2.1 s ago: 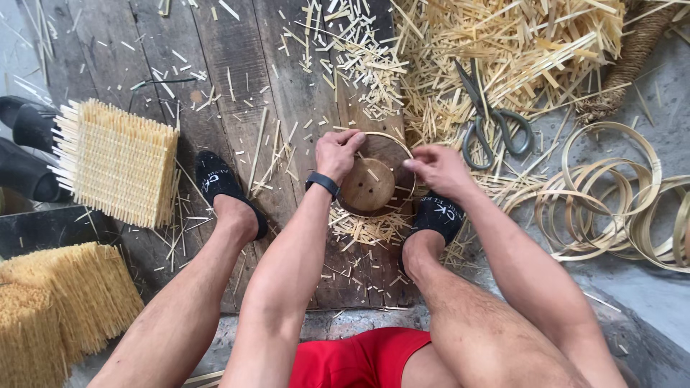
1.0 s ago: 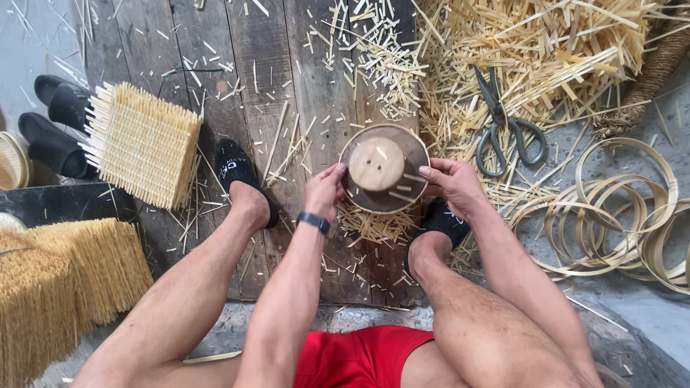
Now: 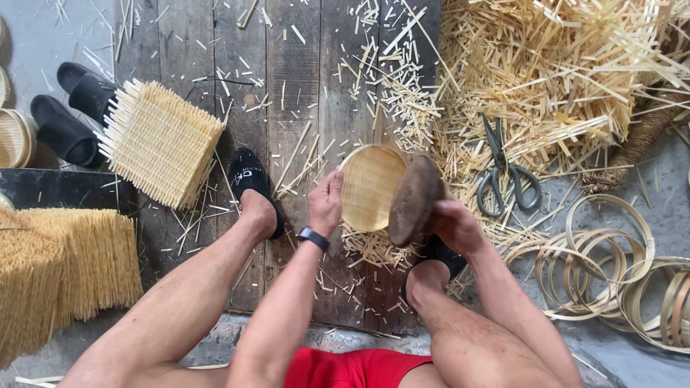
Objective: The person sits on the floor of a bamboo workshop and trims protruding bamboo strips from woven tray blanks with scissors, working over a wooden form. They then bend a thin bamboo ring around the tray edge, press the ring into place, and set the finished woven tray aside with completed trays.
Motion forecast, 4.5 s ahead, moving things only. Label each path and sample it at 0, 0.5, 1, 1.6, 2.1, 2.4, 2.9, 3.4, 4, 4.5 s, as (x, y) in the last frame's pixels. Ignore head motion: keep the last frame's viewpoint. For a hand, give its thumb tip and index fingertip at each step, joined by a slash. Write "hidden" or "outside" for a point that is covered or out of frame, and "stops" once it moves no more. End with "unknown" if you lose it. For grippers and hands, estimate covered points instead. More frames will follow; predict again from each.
round wooden form: (416, 200) (436, 209) (375, 182) (377, 183) (377, 183) (377, 183) hidden hidden hidden hidden
round woven bamboo tray: (372, 188) outside hidden hidden outside stops
woven bamboo tray blank: (160, 141) (160, 141) (160, 141) (160, 132) (159, 132) (153, 132) (377, 182) (375, 188) (376, 197) (376, 197)
thin bamboo ring: (609, 238) (609, 238) (609, 238) (609, 238) (609, 238) (609, 238) (609, 238) (609, 238) (617, 257) outside
left hand: (338, 178)/(341, 177) (376, 147)/(369, 139) (310, 161)/(302, 147) (191, 170)/(177, 166) (197, 171)/(183, 169) (161, 158)/(161, 155) (365, 229)/(378, 215) (336, 187)/(331, 182) (287, 173)/(272, 162) (425, 197)/(409, 147)
right hand: (440, 206)/(423, 181) (461, 218)/(446, 194) (411, 199)/(404, 202) (422, 211)/(418, 210) (418, 217)/(413, 213) (417, 215)/(412, 213) (424, 179)/(420, 182) (409, 194)/(415, 190) (560, 254)/(564, 255) (574, 247)/(565, 244)

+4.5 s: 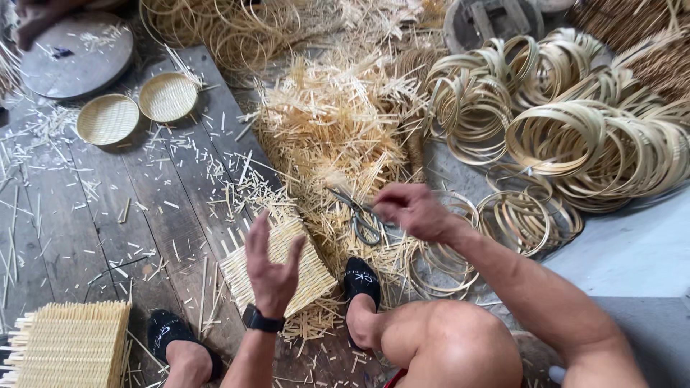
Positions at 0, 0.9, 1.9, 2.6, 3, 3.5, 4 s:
thin bamboo ring: (423, 219) (312, 281) (306, 290) (262, 249) (269, 250) (278, 259) (279, 262)
left hand: (288, 236)/(262, 215) (248, 251)/(263, 246) (235, 247)/(257, 265) (199, 247)/(206, 269) (213, 234)/(217, 254) (248, 273)/(241, 270) (251, 279)/(244, 275)
right hand: (380, 211)/(378, 214) (265, 249)/(272, 239) (260, 267)/(259, 254) (294, 193)/(292, 216) (293, 197)/(298, 218) (305, 238)/(309, 232) (307, 239)/(308, 234)

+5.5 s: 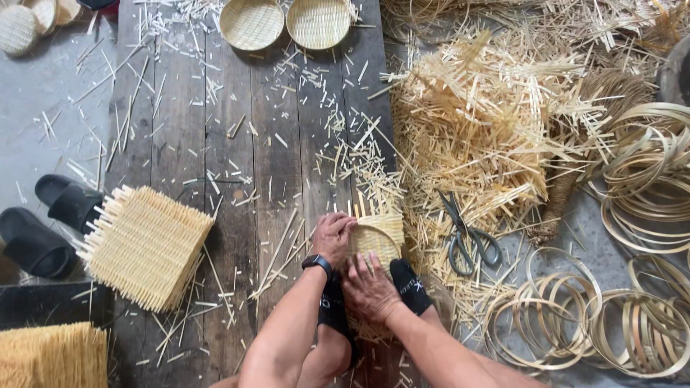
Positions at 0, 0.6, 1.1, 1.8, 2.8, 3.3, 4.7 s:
woven bamboo tray blank: (372, 239) (361, 266) (365, 254) (360, 256) (363, 253) (368, 252) (369, 256)
thin bamboo ring: (369, 250) (360, 267) (364, 252) hidden hidden hidden hidden
large metal scissors: (465, 233) (465, 233) (465, 233) (454, 230) (414, 264) (417, 246) (413, 245)
left hand: (353, 223)/(353, 221) (352, 222)/(351, 225) (369, 236)/(353, 218) (373, 271)/(352, 232) (387, 269)/(354, 237) (385, 277)/(369, 232) (388, 273)/(371, 236)
right hand: (346, 294)/(343, 274) (361, 224)/(362, 228) (441, 228)/(449, 234) (450, 256)/(472, 237) (416, 280)/(439, 262) (428, 252)/(441, 252) (418, 255)/(438, 239)

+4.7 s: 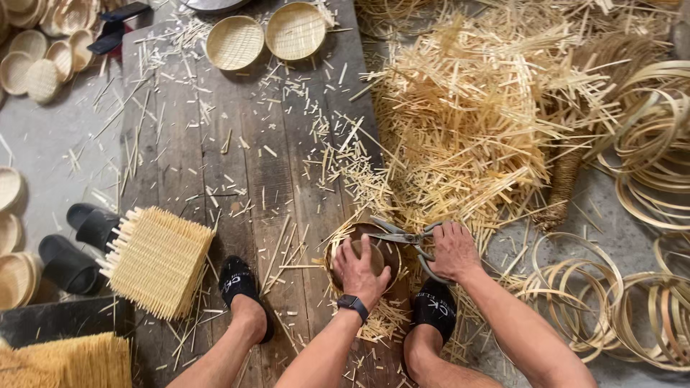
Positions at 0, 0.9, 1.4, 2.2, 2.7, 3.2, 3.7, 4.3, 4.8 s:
round wooden form: (367, 255) (366, 260) (364, 258) (361, 261) (362, 257) (365, 261) (368, 261) (377, 276) (373, 270)
woven bamboo tray blank: (364, 254) (364, 257) (362, 256) (359, 261) (360, 257) (363, 260) (366, 258) (379, 273) (374, 270)
thin bamboo ring: hidden hidden hidden hidden hidden hidden (366, 258) (379, 273) (374, 270)
large metal scissors: (414, 240) (405, 235) (417, 237) (419, 242) (415, 239) (409, 242) (467, 227) stops
left hand: (387, 271)/(367, 234) (384, 277)/(374, 237) (380, 282)/(375, 237) (378, 280)/(377, 239) (384, 277)/(374, 235) (379, 288)/(388, 252) (372, 259)/(344, 225) (378, 235)/(372, 235) (344, 263)/(342, 263)
right hand: (421, 250)/(439, 232) (426, 244)/(436, 233) (437, 241)/(440, 237) (432, 241)/(438, 239) (426, 252)/(437, 231) (424, 255)/(436, 236) (461, 255)/(489, 239) (399, 261)/(402, 260) (403, 267)/(402, 266)

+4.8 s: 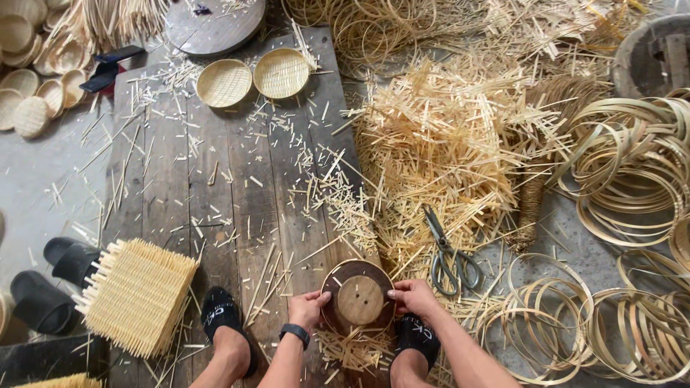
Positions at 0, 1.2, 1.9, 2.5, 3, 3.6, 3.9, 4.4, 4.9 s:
round wooden form: (358, 297) (354, 275) (380, 304) (375, 305) (335, 285) stops
woven bamboo tray blank: (358, 296) (351, 271) (318, 278) (205, 94) (205, 94) (205, 94) hidden hidden hidden
thin bamboo ring: (358, 296) (351, 271) (318, 278) (205, 94) (205, 94) (205, 94) hidden hidden hidden
woven bamboo tray blank: (138, 296) (138, 296) (138, 296) (138, 296) (138, 296) (137, 287) (135, 282) (154, 288) (153, 293)
left hand: (329, 291)/(327, 292) (340, 282)/(340, 265) (293, 290)/(297, 286) (350, 267)/(351, 284) (273, 270)/(260, 257) (168, 302)/(170, 303) (179, 307)/(175, 301) (202, 304)/(175, 298) (201, 309)/(171, 307)
right hand: (388, 293)/(386, 291) (355, 287)/(370, 274) (414, 300)/(390, 304) (407, 299)/(387, 300) (377, 289)/(379, 296) (396, 300)/(393, 299) stops

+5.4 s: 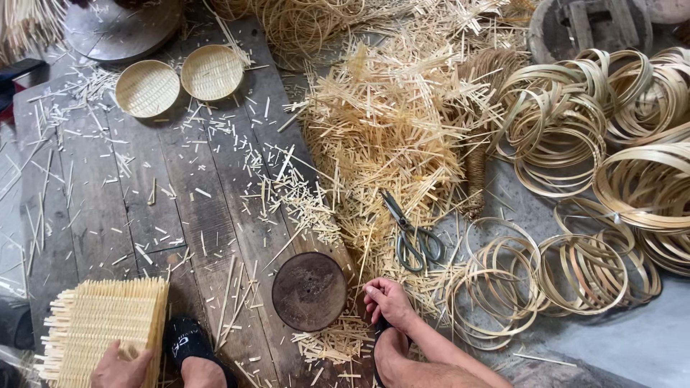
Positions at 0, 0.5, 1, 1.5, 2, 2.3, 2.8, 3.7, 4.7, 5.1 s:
woven bamboo tray blank: (105, 329) (62, 268) (300, 279) (302, 281) (299, 279) (299, 279) (299, 279) (299, 279) (299, 279) (307, 267)
thin bamboo ring: (501, 257) (501, 257) (501, 257) (501, 257) (501, 259) (449, 216) (352, 328) (282, 283) (290, 286) (303, 274)
left hand: (159, 336)/(133, 320) (177, 357)/(171, 334) (293, 312)/(270, 293) (274, 303)/(269, 299) (240, 307)/(216, 306) (272, 270)/(266, 263) (299, 266)/(310, 270) (224, 253)/(243, 261) (244, 267)/(252, 275) (272, 279)/(266, 271)
right hand: (368, 288)/(364, 289) (371, 273)/(367, 277) (348, 271)/(350, 264) (345, 274)/(347, 269) (453, 264)/(468, 257) (445, 260)/(441, 254) (317, 267)/(314, 255) (336, 207)/(326, 227) (334, 246)/(335, 249) (336, 250)/(338, 245)

